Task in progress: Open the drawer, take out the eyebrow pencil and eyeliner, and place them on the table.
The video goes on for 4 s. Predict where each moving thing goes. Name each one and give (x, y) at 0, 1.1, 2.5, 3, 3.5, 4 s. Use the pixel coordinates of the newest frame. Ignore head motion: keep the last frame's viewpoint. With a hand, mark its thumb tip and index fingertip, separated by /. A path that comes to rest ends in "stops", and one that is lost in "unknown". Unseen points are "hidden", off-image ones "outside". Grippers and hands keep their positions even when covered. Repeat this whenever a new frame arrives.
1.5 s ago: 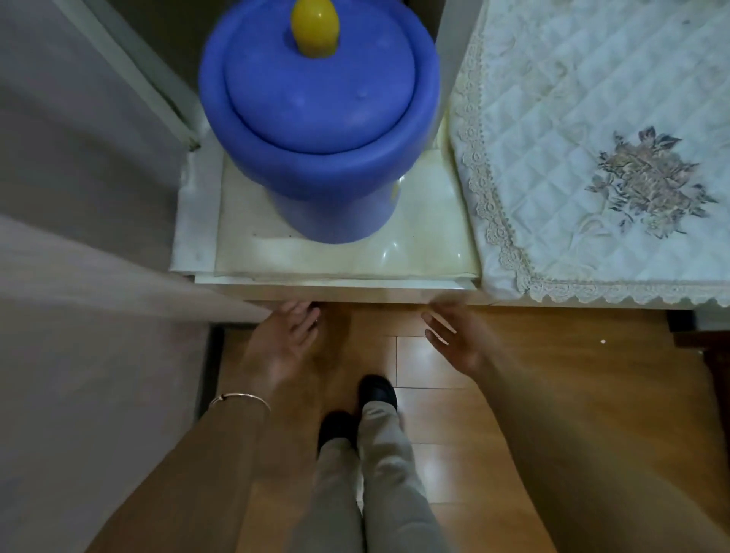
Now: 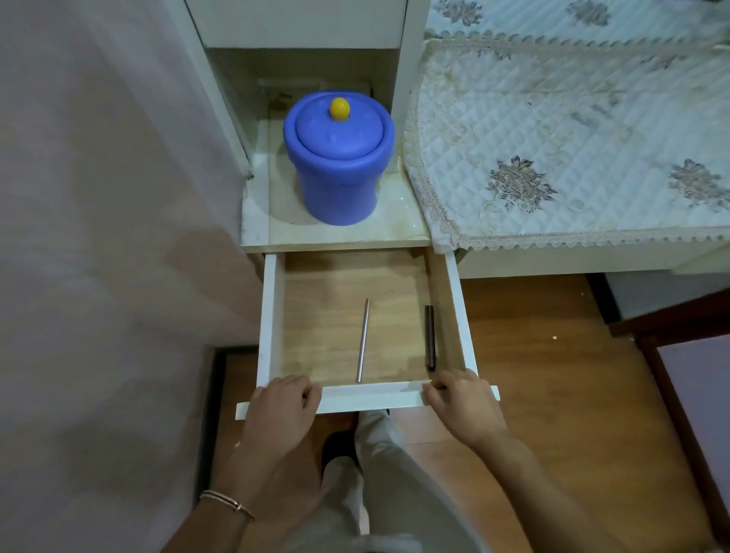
small white drawer with wooden bottom: (365, 331) (366, 314) (366, 314) (365, 335) (363, 287) (351, 251)
thin silver makeup pencil: (364, 340) (392, 266) (462, 159) stops
black eyeliner pen: (430, 337) (434, 266) (502, 164) stops
left hand: (317, 381)/(304, 408) (392, 277)/(391, 275) (341, 332)/(348, 339) (312, 411)/(306, 390) (307, 342)/(302, 303) (302, 271)/(289, 236)
right hand: (430, 382)/(436, 395) (428, 281)/(435, 269) (450, 334)/(451, 317) (432, 417)/(440, 400) (417, 327)/(432, 283) (413, 250)/(417, 229)

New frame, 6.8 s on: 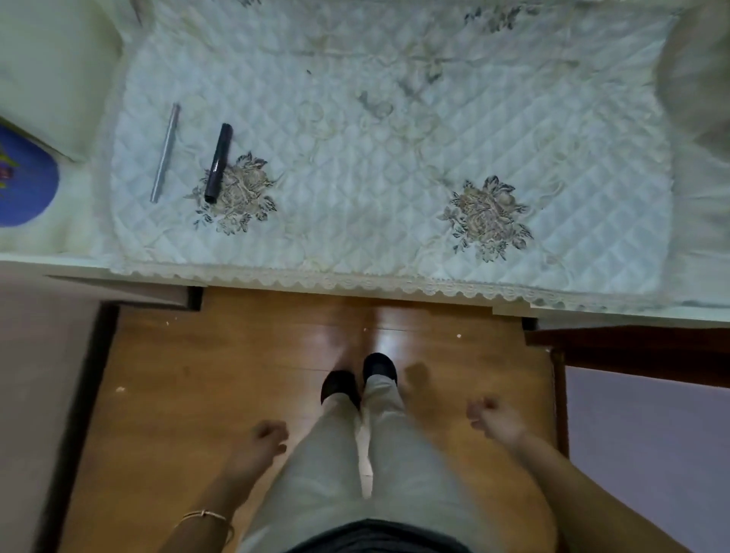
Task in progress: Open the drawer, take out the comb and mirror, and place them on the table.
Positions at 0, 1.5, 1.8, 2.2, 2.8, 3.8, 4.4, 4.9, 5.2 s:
wide white drawer: (331, 293) (348, 312) (347, 331) (347, 375) (346, 379) (346, 379) (346, 379) (346, 379) (354, 370)
white comb: hidden hidden (318, 394) (318, 394) (318, 394) (263, 311) (275, 169) stops
yellow hand mirror: hidden hidden (337, 367) (337, 367) (337, 367) (331, 297) (342, 156) stops
left hand: (286, 429)/(292, 430) (271, 332)/(272, 321) (268, 371)/(262, 386) (266, 438)/(243, 478) (320, 403)/(313, 392) (256, 319)/(261, 306) (259, 168)/(260, 173) (262, 346)/(276, 333) (260, 458)/(265, 461)
right hand: (471, 403)/(466, 412) (414, 335)/(418, 332) (412, 384)/(415, 393) (404, 462)/(415, 505) (364, 418)/(368, 409) (335, 354)/(337, 350) (332, 187)/(350, 184) (363, 341)/(360, 327) (370, 488)/(388, 487)

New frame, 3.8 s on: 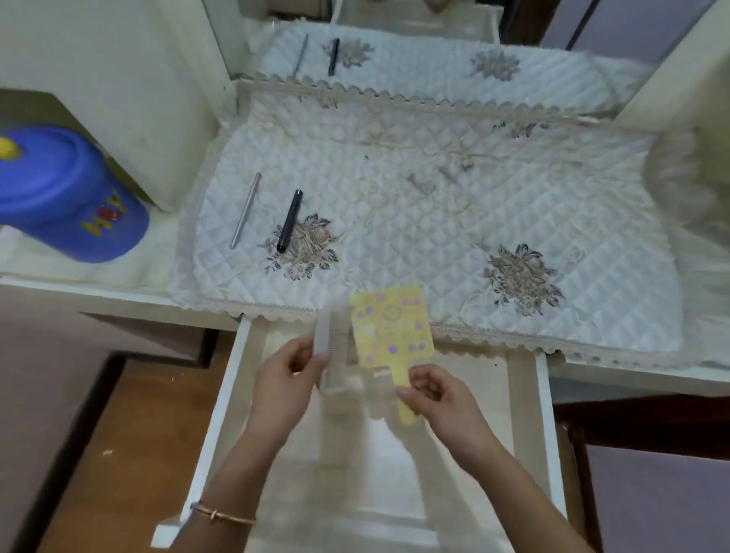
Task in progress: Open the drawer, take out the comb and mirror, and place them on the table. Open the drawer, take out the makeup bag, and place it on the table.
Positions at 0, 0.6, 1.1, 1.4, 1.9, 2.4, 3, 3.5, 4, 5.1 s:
wide white drawer: (371, 450) (371, 450) (371, 450) (381, 430) (382, 416) (386, 363) (378, 339) stops
white comb: (331, 348) (338, 228) stops
yellow hand mirror: (392, 337) (395, 222) stops
left hand: (324, 355)/(331, 342) (326, 226)/(325, 231) (321, 384)/(330, 374) (308, 509)/(306, 518) (314, 536)/(310, 491) (332, 361)/(327, 310) (324, 335)/(335, 297) unknown
right hand: (396, 393)/(402, 387) (388, 245)/(401, 244) (419, 383)/(412, 371) (426, 549)/(439, 552) (426, 534)/(441, 518) (432, 363)/(451, 318) (447, 350)/(443, 307) unknown

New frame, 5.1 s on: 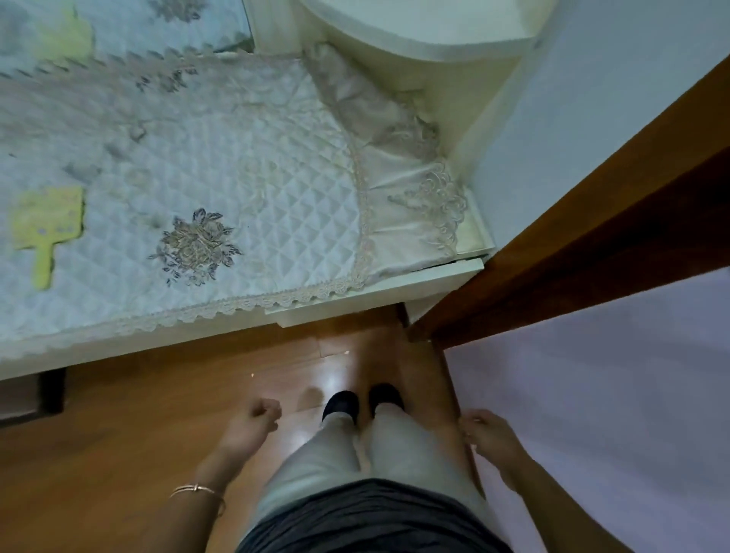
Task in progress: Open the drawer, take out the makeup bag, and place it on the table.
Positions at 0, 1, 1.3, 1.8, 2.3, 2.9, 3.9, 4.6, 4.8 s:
small white drawer with wooden bottom: (379, 293) (379, 293) (379, 294) (384, 312) (386, 319) (398, 368) (397, 360) stops
white makeup pouch with snap: hidden hidden hidden hidden (355, 298) (355, 298) (360, 333) (394, 375) (358, 291)
left hand: (275, 406)/(277, 417) (324, 328)/(322, 323) (320, 329)/(324, 319) (334, 364)/(339, 355) (353, 351)/(338, 345) (367, 434)/(354, 457) (308, 386)/(303, 381) (304, 391)/(294, 368) (305, 387)/(297, 367)
right hand: (463, 424)/(458, 421) (419, 308)/(417, 304) (413, 304)/(412, 295) (431, 342)/(426, 330) (432, 331)/(431, 320) (454, 405)/(473, 423) (357, 349)/(379, 339) (401, 380)/(400, 363) (367, 291)/(371, 281)

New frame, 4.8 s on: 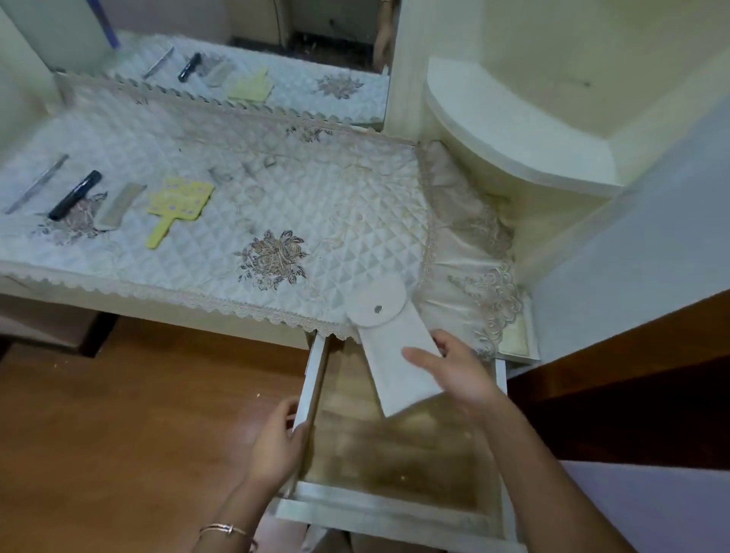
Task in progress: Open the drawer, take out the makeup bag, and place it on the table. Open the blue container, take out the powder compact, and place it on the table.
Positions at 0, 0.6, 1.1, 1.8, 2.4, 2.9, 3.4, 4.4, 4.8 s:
small white drawer with wooden bottom: (401, 445) (401, 445) (401, 445) (404, 426) (399, 369) (397, 354) (373, 360) (311, 374) hidden
white makeup pouch with snap: (394, 345) (365, 230) (362, 222) stops
left hand: (309, 419)/(309, 397) (309, 401)/(311, 380) (312, 395)/(309, 375) (308, 487)/(301, 422) (329, 365)/(322, 312) (321, 352)/(325, 306) (316, 345)/(321, 315) outside unknown
right hand: (402, 350)/(408, 342) (365, 266)/(385, 239) (391, 341)/(393, 321) (434, 536)/(440, 506) (438, 391)/(461, 331) (442, 364)/(454, 322) (450, 354)/(454, 325) (185, 486)/(193, 483) (93, 410)/(95, 411)

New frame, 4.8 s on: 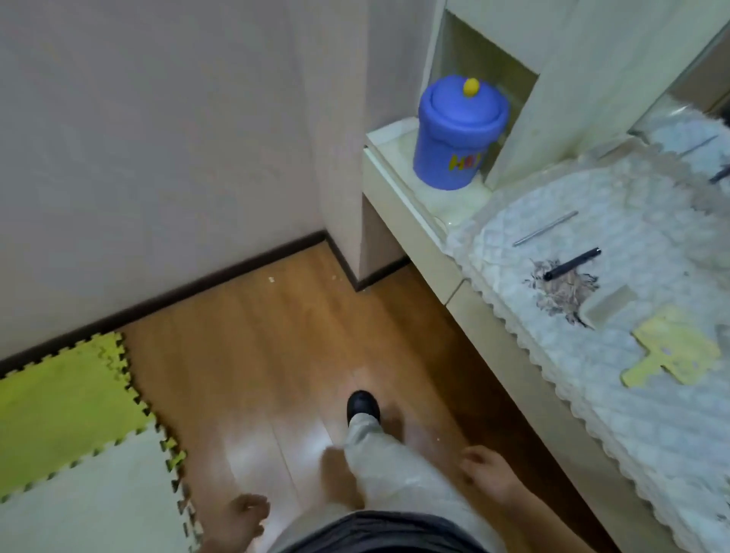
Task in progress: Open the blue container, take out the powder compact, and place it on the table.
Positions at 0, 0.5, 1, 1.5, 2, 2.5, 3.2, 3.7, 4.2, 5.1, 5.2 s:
blue lid with yellow knob: (468, 103) (468, 103) (468, 103) (468, 103) (470, 80) (498, 71) (498, 49) (455, 59) (477, 25) hidden hidden
round white powder compact: hidden hidden hidden hidden hidden (465, 129) (475, 84) (433, 38) (467, 60) (587, 313) (606, 327)
right hand: (459, 467)/(455, 464) (432, 336)/(431, 339) (396, 253)/(399, 251) (475, 84)/(489, 75) (478, 74)/(488, 74) (516, 91)/(522, 69) (520, 78)/(526, 69) (468, 83)/(475, 88) (501, 137)/(517, 135) (641, 412)/(646, 409) (635, 391)/(653, 390)

